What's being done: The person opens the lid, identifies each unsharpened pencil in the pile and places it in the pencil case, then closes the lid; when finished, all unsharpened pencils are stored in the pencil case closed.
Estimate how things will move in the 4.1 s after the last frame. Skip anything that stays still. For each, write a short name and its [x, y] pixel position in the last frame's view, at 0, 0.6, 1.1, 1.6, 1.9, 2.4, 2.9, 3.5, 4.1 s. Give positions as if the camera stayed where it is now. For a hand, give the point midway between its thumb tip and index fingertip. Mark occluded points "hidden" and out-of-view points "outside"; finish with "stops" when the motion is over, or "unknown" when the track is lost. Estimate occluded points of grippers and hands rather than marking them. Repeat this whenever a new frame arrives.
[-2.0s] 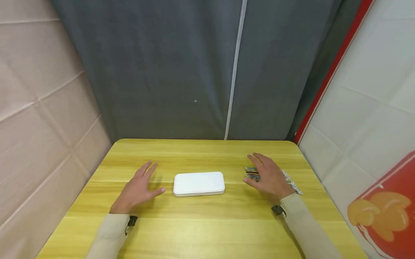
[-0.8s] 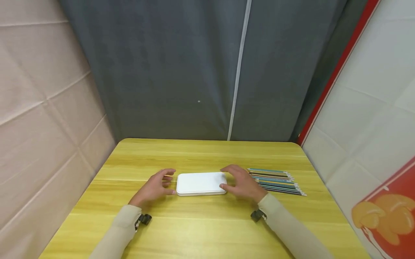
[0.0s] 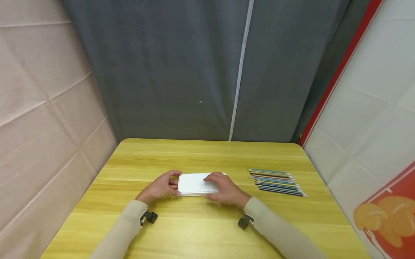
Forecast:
right hand: [204, 190] [203, 191] [200, 191] [201, 190] [201, 189] [201, 190] [200, 187] [202, 178] [213, 167]

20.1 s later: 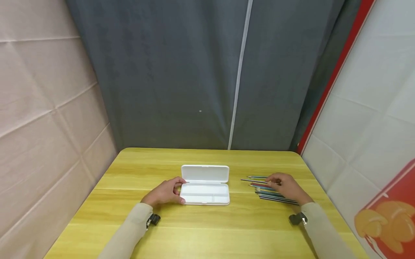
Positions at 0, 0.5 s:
black unsharpened pencil: [261, 182] [251, 183]
right hand: [267, 184] [259, 185]

